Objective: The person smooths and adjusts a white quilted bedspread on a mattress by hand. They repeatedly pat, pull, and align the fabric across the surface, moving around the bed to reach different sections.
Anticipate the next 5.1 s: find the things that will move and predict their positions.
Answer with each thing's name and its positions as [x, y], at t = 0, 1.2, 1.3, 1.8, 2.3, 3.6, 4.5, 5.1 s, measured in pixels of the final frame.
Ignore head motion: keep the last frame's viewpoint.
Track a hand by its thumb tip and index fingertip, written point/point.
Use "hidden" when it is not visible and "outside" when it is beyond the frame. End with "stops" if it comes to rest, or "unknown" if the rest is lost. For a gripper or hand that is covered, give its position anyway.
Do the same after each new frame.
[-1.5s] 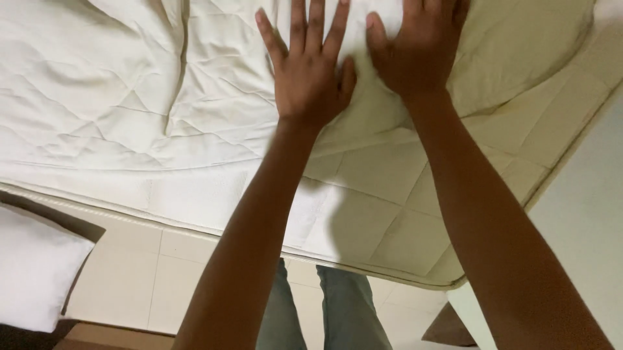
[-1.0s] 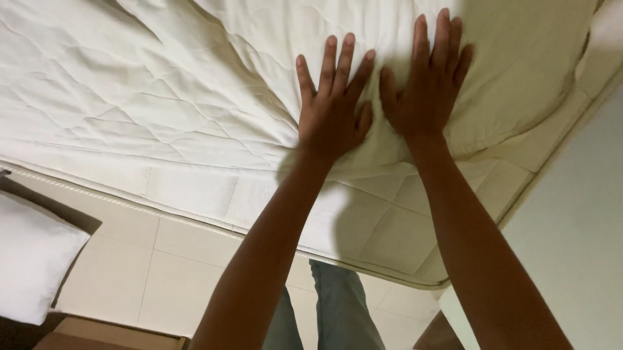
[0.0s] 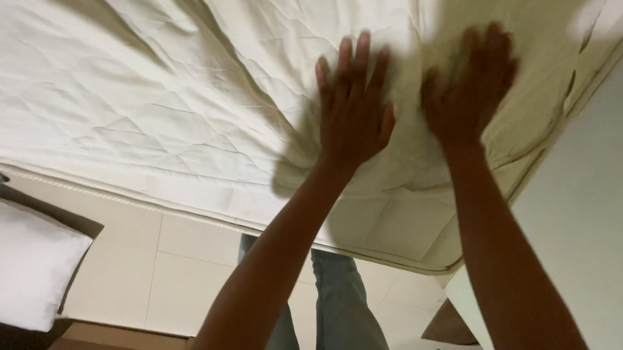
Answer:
white quilted bedspread: [277, 87] [296, 83] [293, 75] [287, 74] [300, 111] outside stops
left hand: [388, 100]/[382, 47] [405, 102]/[392, 50] [402, 108]/[389, 56] [401, 128]/[387, 81] [419, 121]/[400, 64] outside/[380, 309] unknown
right hand: [428, 70]/[473, 29] [428, 94]/[480, 55] [424, 99]/[476, 59] [421, 119]/[471, 83] [470, 96]/[533, 52] outside/[553, 335] unknown

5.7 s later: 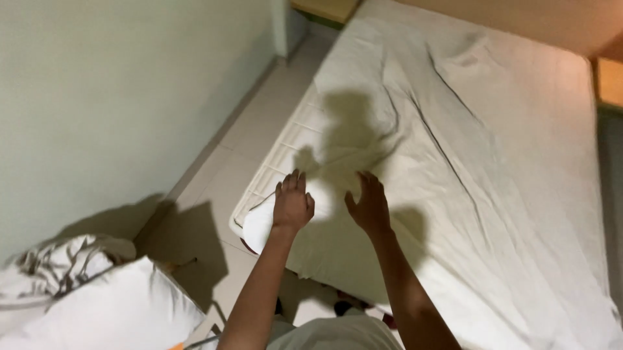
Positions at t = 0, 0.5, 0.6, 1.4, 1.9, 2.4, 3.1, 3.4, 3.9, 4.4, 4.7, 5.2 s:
white quilted bedspread: [433, 185] [433, 185] [433, 185] [433, 185] [390, 209] [368, 215] [377, 221] [382, 220] [381, 220] [463, 162] stops
left hand: [308, 196]/[302, 172] [335, 172]/[340, 150] [338, 173]/[344, 152] [336, 202]/[341, 185] [354, 208]/[356, 190] [347, 207]/[350, 191] [340, 217]/[342, 201] [341, 217]/[343, 200] [341, 211]/[343, 193] [348, 202]/[347, 182] [361, 178]/[359, 156] [414, 168]/[413, 146]
right hand: [347, 193]/[358, 170] [364, 182]/[380, 167] [368, 182]/[384, 169] [359, 215]/[372, 205] [378, 213]/[395, 205] [369, 211]/[387, 203] [359, 222]/[375, 214] [360, 222]/[376, 214] [358, 216]/[374, 207] [359, 206]/[374, 195] [376, 180]/[395, 167] [438, 184]/[462, 171]

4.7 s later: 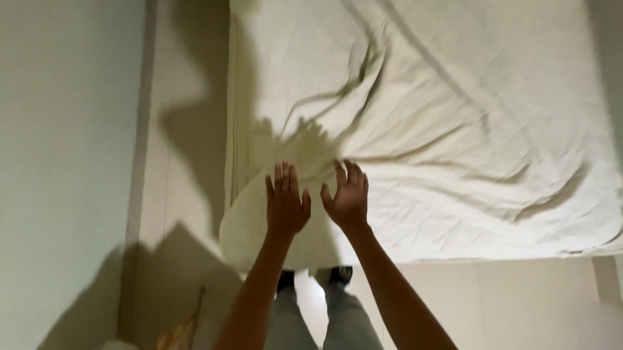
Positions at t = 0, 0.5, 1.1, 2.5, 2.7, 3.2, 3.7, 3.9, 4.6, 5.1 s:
left hand: [306, 191]/[290, 165] [367, 176]/[354, 145] [469, 178]/[470, 145] outside outside outside outside outside outside outside
right hand: [325, 186]/[339, 161] [406, 192]/[428, 163] [536, 191]/[559, 165] outside outside outside outside outside outside outside

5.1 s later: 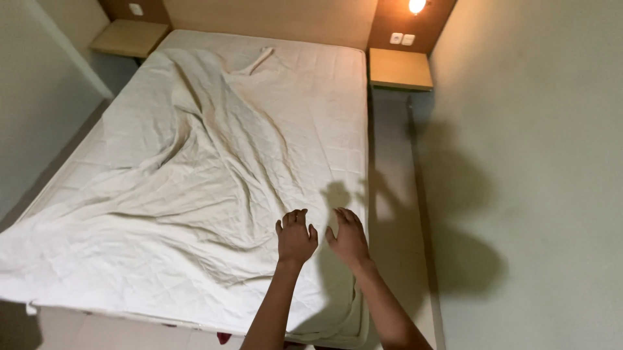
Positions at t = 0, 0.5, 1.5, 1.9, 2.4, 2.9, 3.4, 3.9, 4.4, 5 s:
left hand: [310, 228]/[303, 211] [320, 227]/[310, 211] [340, 223]/[322, 213] [343, 217]/[325, 208] [352, 205]/[334, 202] [359, 204]/[341, 203] [358, 200]/[340, 199] [359, 195]/[343, 193] [353, 186]/[339, 186] [357, 184]/[342, 186]
right hand: [328, 228]/[336, 209] [340, 226]/[344, 207] [355, 209]/[350, 188] [358, 202]/[351, 182] [362, 186]/[350, 169] [364, 183]/[351, 168] [367, 182]/[353, 168] [365, 177]/[351, 164] [359, 167]/[346, 156] [360, 161]/[346, 152]

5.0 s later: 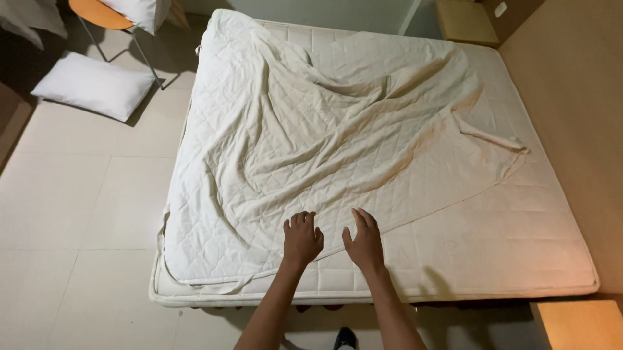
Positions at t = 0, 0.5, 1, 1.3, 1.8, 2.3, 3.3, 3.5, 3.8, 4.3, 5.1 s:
white quilted bedspread: [311, 131] [311, 131] [311, 131] [290, 186] [292, 180] [293, 184] [302, 181] [297, 183] [297, 185] [301, 185] [306, 191]
left hand: [318, 231]/[313, 213] [316, 226]/[309, 211] [301, 214]/[294, 201] [302, 211]/[294, 199] [304, 220]/[296, 206] [305, 226]/[297, 211] [318, 224]/[310, 210] [334, 229]/[327, 213] [337, 233]/[330, 217] [336, 241]/[329, 223] [341, 241]/[335, 224]
right hand: [346, 229]/[354, 210] [345, 222]/[352, 206] [321, 211]/[326, 199] [321, 208]/[325, 198] [321, 219]/[328, 208] [322, 225]/[330, 213] [345, 218]/[352, 208] [359, 218]/[366, 208] [358, 220]/[371, 211] [356, 230]/[373, 219] [361, 237]/[377, 227]

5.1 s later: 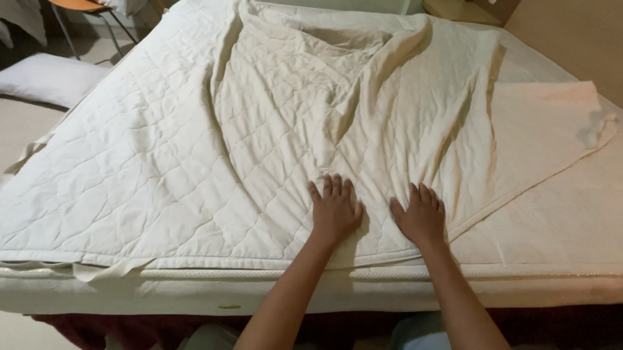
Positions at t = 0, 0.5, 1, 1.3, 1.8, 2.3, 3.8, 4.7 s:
white quilted bedspread: [292, 131] [294, 122] [306, 137] [310, 138] [314, 134] [311, 142] [348, 129] [375, 123]
left hand: [360, 202]/[344, 176] [381, 178]/[369, 156] [393, 197]/[380, 173] [399, 198]/[384, 175] [438, 183]/[423, 156] [440, 199]/[427, 172] [455, 181]/[431, 154] [458, 182]/[442, 157]
right hand: [393, 199]/[415, 183] [403, 170]/[414, 153] [416, 189]/[427, 171] [423, 191]/[435, 172] [449, 164]/[460, 150] [450, 180]/[465, 165] [471, 162]/[481, 147] [475, 176]/[483, 157]

